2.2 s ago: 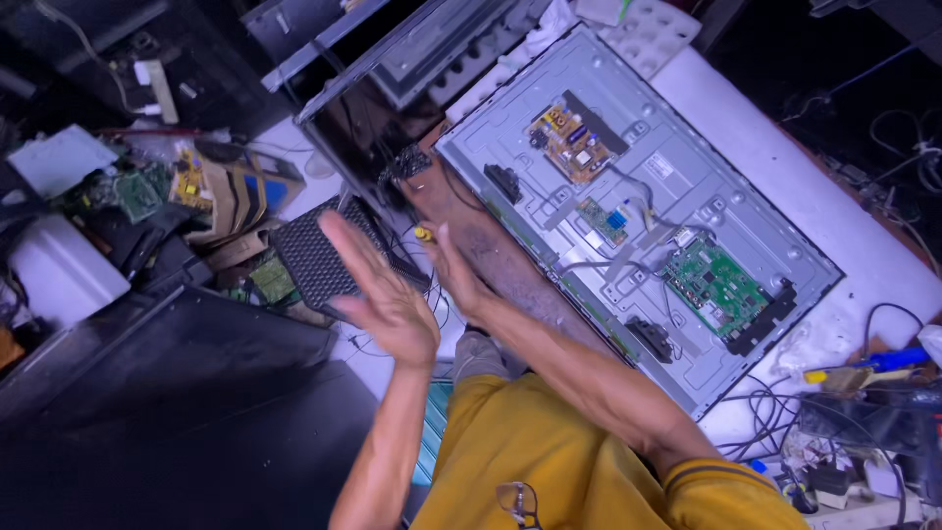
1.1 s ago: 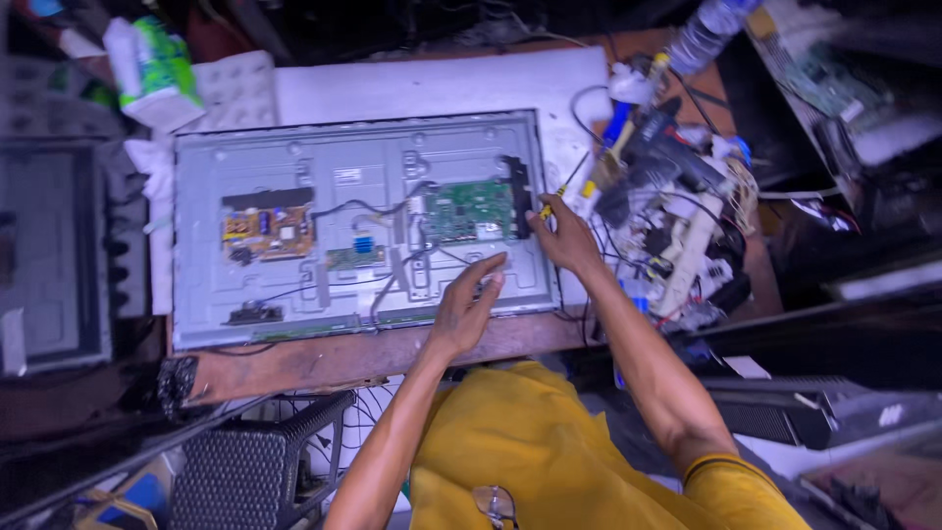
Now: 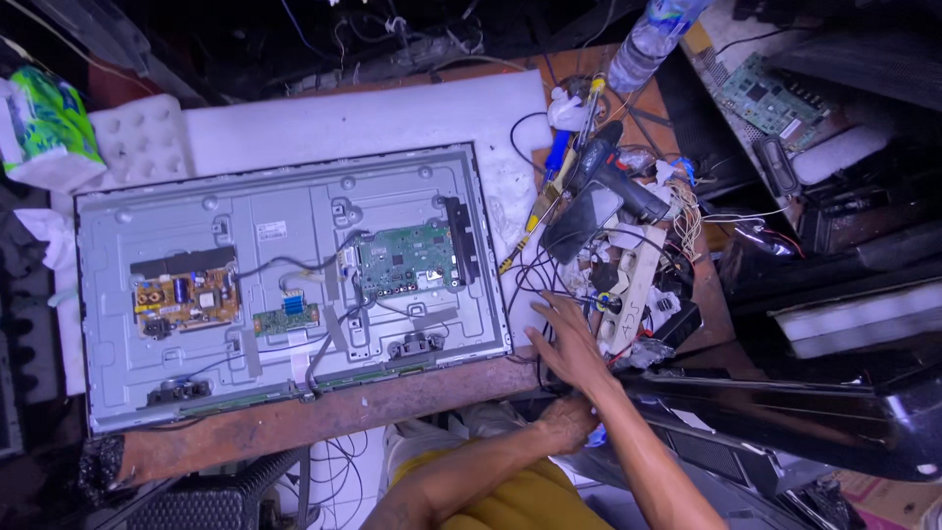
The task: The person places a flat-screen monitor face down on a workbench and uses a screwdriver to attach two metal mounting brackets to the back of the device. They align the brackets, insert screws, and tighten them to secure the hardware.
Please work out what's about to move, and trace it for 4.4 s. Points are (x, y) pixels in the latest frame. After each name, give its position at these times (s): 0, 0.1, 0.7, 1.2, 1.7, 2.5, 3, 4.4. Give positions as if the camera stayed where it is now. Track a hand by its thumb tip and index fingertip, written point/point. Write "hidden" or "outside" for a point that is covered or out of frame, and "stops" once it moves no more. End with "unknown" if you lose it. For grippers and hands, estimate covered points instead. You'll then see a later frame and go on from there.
Cling spray bottle: (593, 434) (586, 436) (591, 406) (586, 319) (576, 277) (520, 174) stops
black monitor back cover: hidden hidden hidden hidden hidden hidden (589, 414) (462, 528)
left hand: (585, 441)/(595, 420) (578, 420)/(594, 408) (579, 369)/(592, 363) (545, 291)/(576, 264) (512, 280)/(540, 256) (481, 311)/(495, 299) (563, 408)/(573, 394) (363, 496)/(419, 420)
right hand: (530, 330)/(533, 305) (550, 354)/(553, 328) (596, 373)/(600, 356) (575, 354)/(625, 318) (567, 304)/(591, 298) (554, 366)/(561, 372) (594, 421)/(614, 416) (429, 511)/(471, 494)

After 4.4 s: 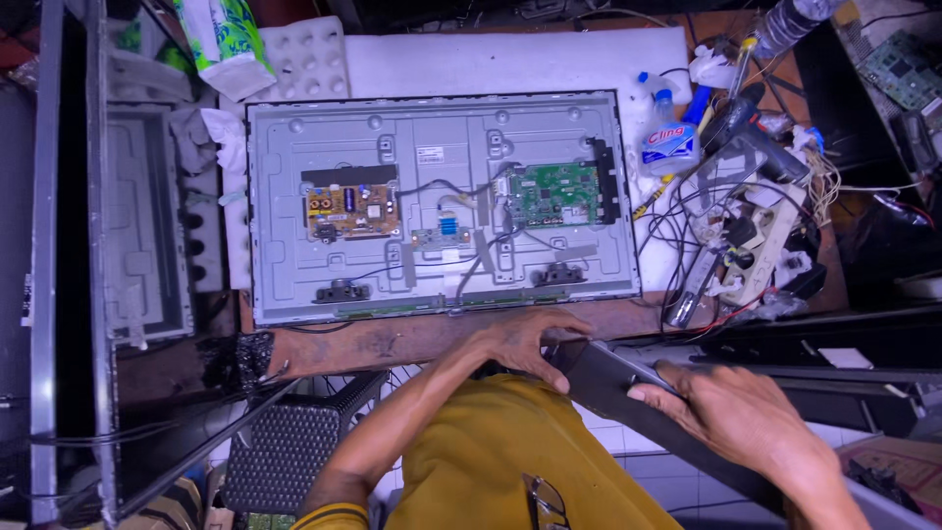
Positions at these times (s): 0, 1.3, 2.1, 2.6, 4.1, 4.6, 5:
black monitor back cover: (662, 420) (586, 284) (491, 238) (440, 219) (435, 217) (434, 214) (435, 206)
left hand: (563, 387)/(593, 335) (408, 329)/(433, 302) (295, 288)/(339, 261) (226, 343)/(262, 325) (273, 251)/(251, 268) (265, 226)/(242, 259) (282, 210)/(248, 224)
right hand: (640, 399)/(664, 394) (758, 328)/(768, 306) (594, 132)/(652, 149) (358, 80)/(446, 77) (590, 182)/(636, 174) (601, 197)/(628, 208) (605, 193)/(625, 199)

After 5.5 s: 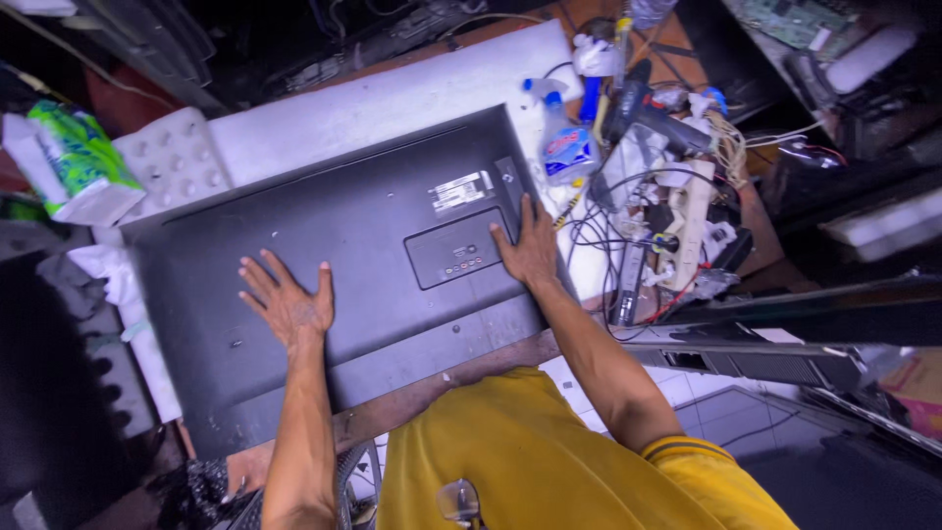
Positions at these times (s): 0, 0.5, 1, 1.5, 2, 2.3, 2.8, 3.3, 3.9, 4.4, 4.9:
left hand: (326, 269)/(264, 253) (475, 295)/(447, 247) (526, 318)/(498, 259) (532, 340)/(543, 289) (567, 323)/(573, 317) (557, 317)/(560, 315) (579, 319)/(583, 297) (533, 256)/(523, 216) (526, 252)/(519, 215) (530, 249)/(519, 213) (543, 182)/(534, 158)
right hand: (493, 226)/(526, 195) (470, 256)/(491, 216) (485, 258)/(488, 222) (532, 227)/(538, 210) (543, 239)/(539, 222) (554, 245)/(554, 230) (554, 241)/(553, 229) (525, 193)/(521, 182) (525, 243)/(518, 218) (524, 241)/(518, 229) (608, 127)/(611, 119)

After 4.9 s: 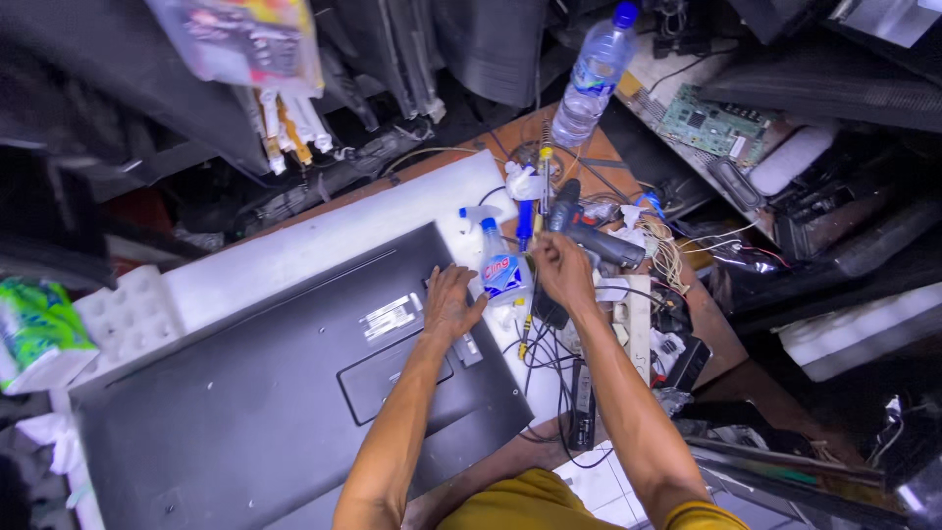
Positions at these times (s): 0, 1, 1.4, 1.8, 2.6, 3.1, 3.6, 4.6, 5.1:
soldering iron with yellow collar: (545, 177) (523, 189) (533, 189) (531, 182) (527, 175) (505, 183) (505, 187) (511, 173) (510, 167)
left hand: (485, 299)/(476, 276) (497, 275)/(493, 254) (539, 244)/(535, 225) (526, 233)/(529, 223) (520, 226)/(527, 220) (503, 217)/(511, 212) (503, 219)/(511, 213) (525, 201)/(507, 189) (543, 202)/(530, 186)
right hand: (534, 250)/(537, 241) (522, 211)/(521, 205) (537, 209)/(533, 207) (560, 177)/(560, 175) (555, 167)/(563, 164) (531, 151)/(536, 156) (526, 152)/(531, 158) (538, 179)/(538, 163) (537, 179)/(537, 170)

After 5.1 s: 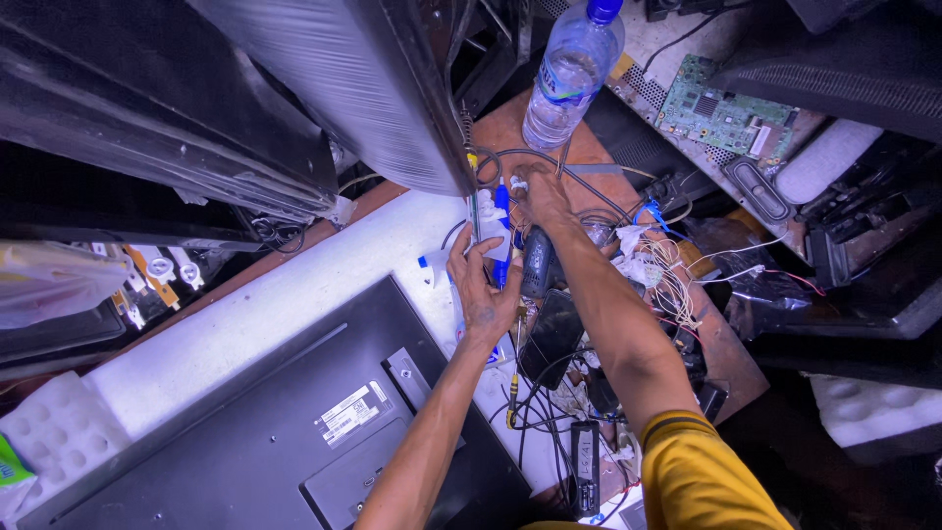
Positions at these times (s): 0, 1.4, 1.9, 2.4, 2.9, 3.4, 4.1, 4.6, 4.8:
left hand: (519, 261)/(501, 244) (480, 260)/(502, 255) (488, 261)/(510, 256) (478, 257)/(502, 248) (489, 255)/(508, 246) (478, 258)/(495, 254) (486, 254)/(506, 247) (488, 260)/(505, 254) (493, 262)/(508, 256)
right hand: (515, 187)/(514, 176) (537, 203)/(533, 180) (529, 195)/(521, 197) (540, 184)/(533, 173) (525, 201)/(517, 184) (526, 198)/(518, 192) (525, 210)/(521, 199) (574, 233)/(565, 229) (570, 238)/(563, 231)

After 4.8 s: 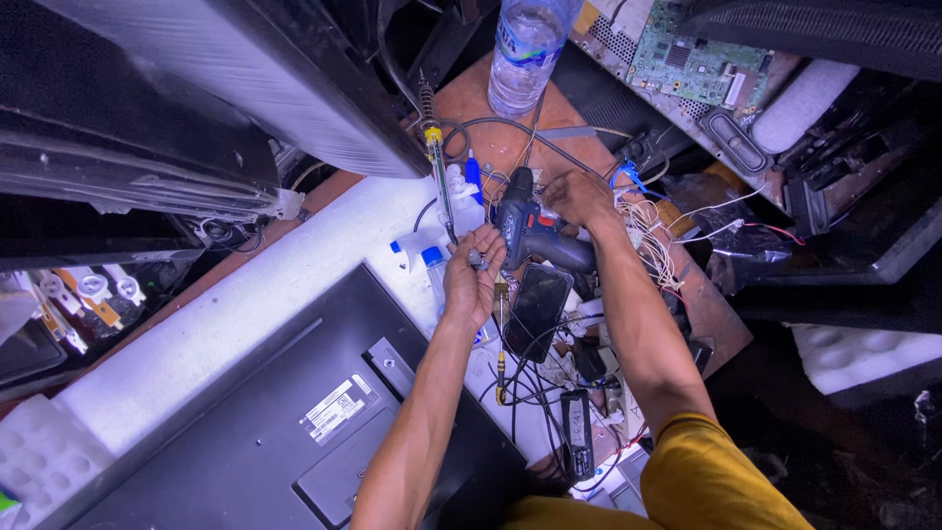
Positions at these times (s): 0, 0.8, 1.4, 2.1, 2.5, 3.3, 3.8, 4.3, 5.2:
handful of screws and washers: (477, 259) (479, 260) (473, 261) (462, 271) (463, 281) (442, 287) (364, 437) outside outside
left hand: (471, 236)/(487, 228) (473, 235)/(490, 228) (461, 235)/(485, 227) (451, 245)/(475, 237) (453, 255)/(475, 247) (390, 267)/(450, 244) (343, 413)/(371, 422) (267, 529)/(261, 526) outside
right hand: (549, 204)/(542, 197) (545, 198)/(551, 191) (492, 181)/(486, 176) (520, 158)/(520, 153) (507, 183)/(498, 186) (524, 161)/(526, 146) (382, 371)/(379, 357) outside/(279, 528) outside

